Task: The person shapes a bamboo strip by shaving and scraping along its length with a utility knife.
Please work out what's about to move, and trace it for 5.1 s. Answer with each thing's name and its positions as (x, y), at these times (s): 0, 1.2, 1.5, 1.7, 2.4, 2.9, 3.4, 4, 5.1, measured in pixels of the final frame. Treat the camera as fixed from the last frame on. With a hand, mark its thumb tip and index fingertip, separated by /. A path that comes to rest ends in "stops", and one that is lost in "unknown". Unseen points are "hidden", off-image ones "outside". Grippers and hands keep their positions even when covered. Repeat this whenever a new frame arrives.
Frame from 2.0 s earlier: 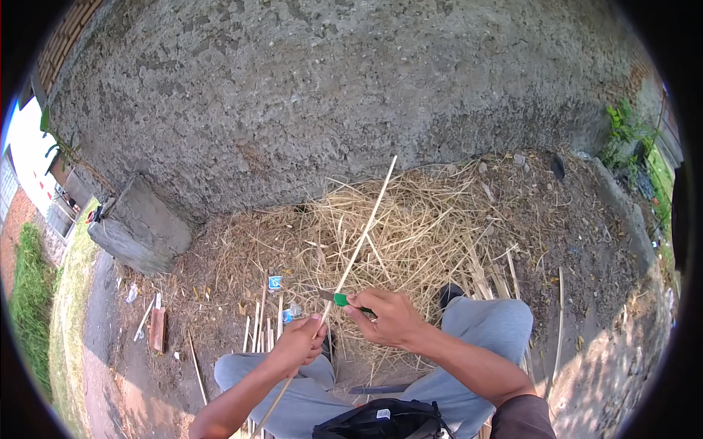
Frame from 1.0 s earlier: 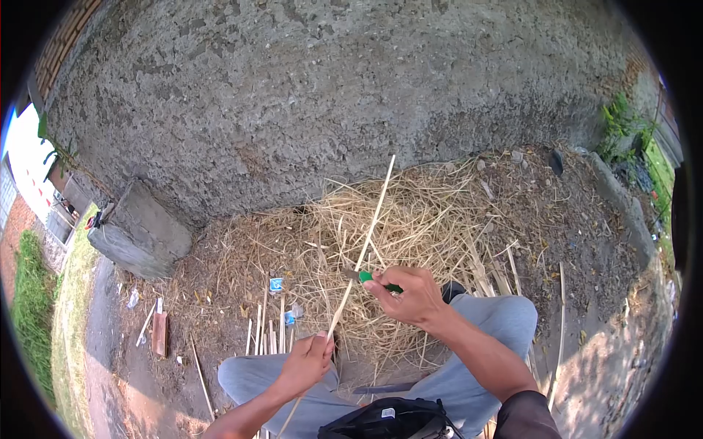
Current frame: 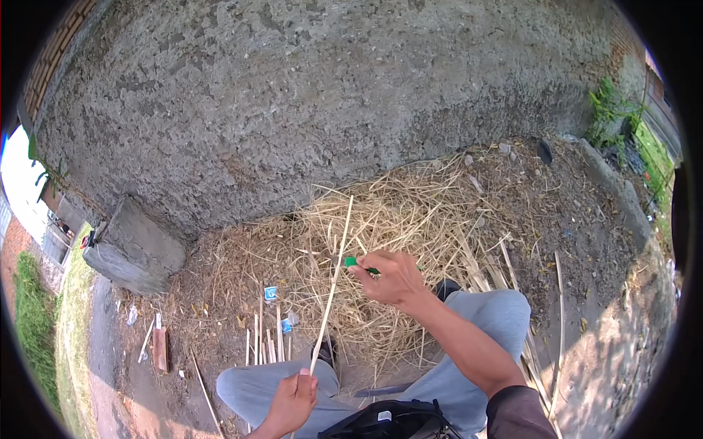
long thin bamboo strip: (322, 331) (276, 306) (299, 274) (293, 268) (380, 145) (373, 149) (369, 157) (391, 165) (358, 254)
green utility knife: (358, 264) (381, 268) (390, 253) (384, 257) (382, 240) (366, 256) (408, 225) (390, 241) (382, 293)
left hand: (307, 370)/(314, 392) (268, 307)/(260, 316) (302, 288)/(281, 287) (299, 275)/(275, 262) (345, 296)/(355, 292) (345, 299)/(354, 295) (307, 294)/(307, 294) (332, 307)/(325, 315) (360, 324)/(354, 334)
right hand: (354, 269)/(364, 267) (372, 282)/(376, 260) (391, 257)/(389, 245) (391, 258)/(383, 248) (364, 234)/(356, 239) (348, 253)/(347, 259) (387, 213)/(381, 218) (371, 243)/(384, 248) (380, 292)/(384, 292)

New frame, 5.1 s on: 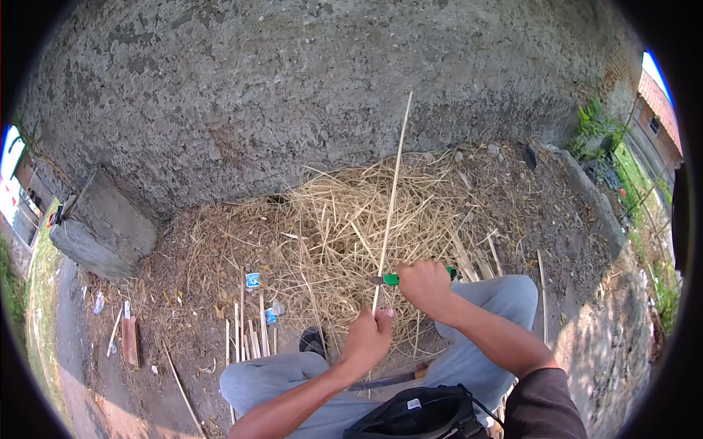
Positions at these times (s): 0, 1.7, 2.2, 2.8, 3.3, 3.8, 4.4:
long thin bamboo strip: (387, 236) (391, 303) (348, 302) (295, 298) (392, 252) (404, 228) (418, 216)
green utility knife: (406, 278) (466, 214) (479, 208) (500, 198) (459, 204) (474, 199) (478, 198)
left hand: (391, 312)/(380, 323) (314, 401)/(310, 403) unknown
right hand: (405, 277)/(408, 277) (463, 212)/(463, 213) unknown

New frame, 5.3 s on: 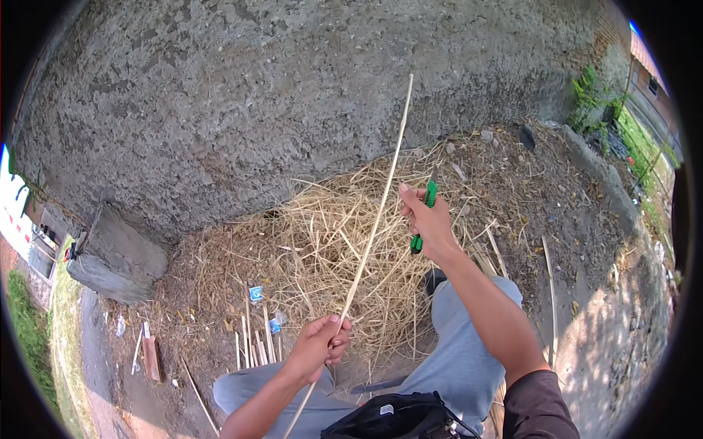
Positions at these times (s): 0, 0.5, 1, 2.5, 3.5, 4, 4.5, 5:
long thin bamboo strip: (367, 252) (324, 278) (346, 255) (344, 243) (368, 215) (334, 224) (333, 227) (322, 233)
green utility knife: (426, 206) (385, 234) (360, 263) (367, 289) (387, 284) (375, 286) (371, 272) (357, 239)
left hand: (336, 317)/(348, 329) (316, 312)/(326, 322) (319, 292)/(341, 305) (331, 311)/(343, 333) (344, 316)/(358, 329) (344, 316)/(357, 329) (341, 316)/(352, 333) (327, 320)/(339, 333)
right hand: (404, 189)/(410, 202) (367, 246)/(380, 242) (335, 271)/(341, 277) (359, 290)/(368, 283) (379, 284)/(384, 282) (371, 281)/(376, 282) (369, 266)/(374, 267) (355, 234)/(360, 235)

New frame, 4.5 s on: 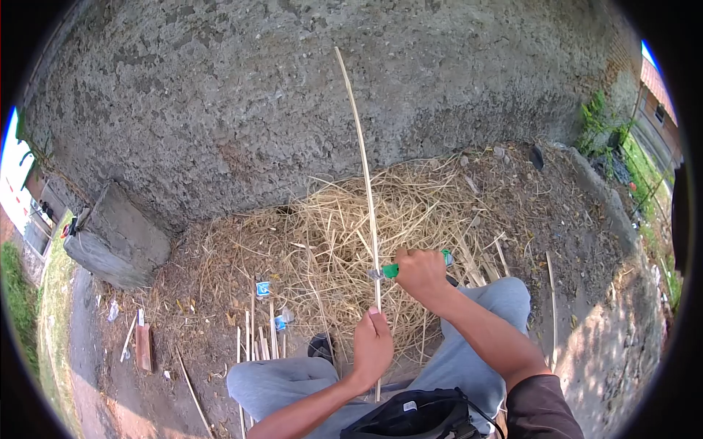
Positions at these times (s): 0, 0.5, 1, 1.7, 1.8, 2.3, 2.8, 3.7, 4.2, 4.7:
long thin bamboo strip: (372, 219) (363, 224) (362, 232) (403, 162) (407, 163) (419, 196) (414, 200) (387, 200) (405, 190) (396, 214)
green utility knife: (404, 267) (392, 234) (393, 222) (447, 204) (434, 217) (448, 216) (455, 220) (413, 244) stops
left hand: (375, 309)/(383, 326) (363, 311)/(370, 326) (375, 324)/(379, 337) (358, 300)/(361, 315) (351, 298)/(352, 307) (353, 302)/(349, 311) (341, 302)/(343, 318) (348, 305)/(356, 323) (357, 312)/(360, 324) (354, 313)/(360, 334)
right hand: (403, 260)/(407, 262) (392, 229)/(395, 230) (398, 217)/(401, 218) (424, 191)/(423, 209) (419, 195)/(405, 213) (418, 213)/(416, 212) (433, 217)/(425, 219) (413, 248)/(411, 240) (411, 241)/(410, 234) (413, 236)/(416, 226)

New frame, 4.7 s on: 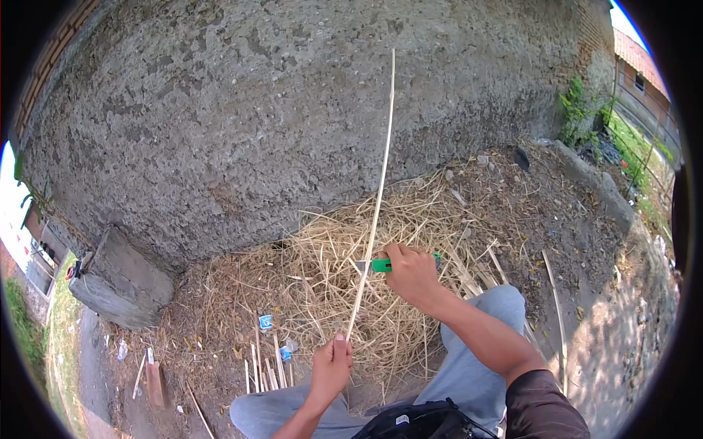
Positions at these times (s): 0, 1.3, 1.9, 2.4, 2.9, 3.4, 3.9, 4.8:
long thin bamboo strip: (371, 241) (362, 274) (337, 333) (345, 268) (387, 256) (361, 266) (340, 294) (340, 270)
green utility knife: (391, 264) (387, 248) (445, 238) (379, 286) (406, 260) (384, 274) (365, 308) (355, 312)
left hand: (341, 336)/(349, 356) (336, 361)/(343, 378) outside (319, 386)/(324, 395) (351, 325)/(342, 317) (344, 308)/(355, 320) (332, 320)/(346, 331) (336, 319)/(347, 333)
right hand: (390, 260)/(391, 251) (395, 251)/(391, 245) (438, 242)/(438, 238) (371, 283)/(367, 274) (382, 265)/(381, 277) (381, 284)/(383, 266) (362, 312)/(363, 303) (357, 317)/(357, 311)

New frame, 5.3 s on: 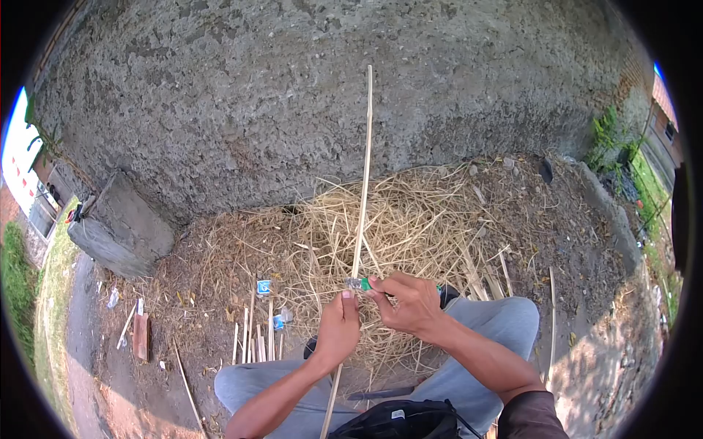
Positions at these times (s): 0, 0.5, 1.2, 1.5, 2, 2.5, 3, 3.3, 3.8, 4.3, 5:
long thin bamboo strip: (358, 250) (365, 232) (370, 246) (374, 256) (398, 285) (363, 309) (345, 318) (360, 332) (395, 329) (338, 327) (327, 326)
green utility knife: (372, 285) (375, 289) (384, 265) (393, 249) (456, 211) (415, 235) (399, 244) (426, 240) (449, 214) (498, 213) (496, 228)
left hand: (347, 291)/(356, 308) (358, 298)/(358, 309) (362, 313)/(357, 311) (364, 319)/(359, 316) (342, 375)/(337, 371) (317, 401)/(311, 390) (301, 407)/(297, 399) (315, 416)/(311, 414) (360, 417)/(355, 406) (272, 421)/(272, 412) (268, 417)/(266, 412)
right hand: (373, 291)/(377, 287) (378, 296)/(381, 288) (389, 266)/(391, 257) (392, 254)/(394, 249) (447, 211)/(450, 211) (408, 234)/(410, 233) (396, 249)/(397, 242) (424, 246)/(423, 242) (448, 217)/(449, 217) (500, 223)/(502, 222) (481, 237)/(492, 230)

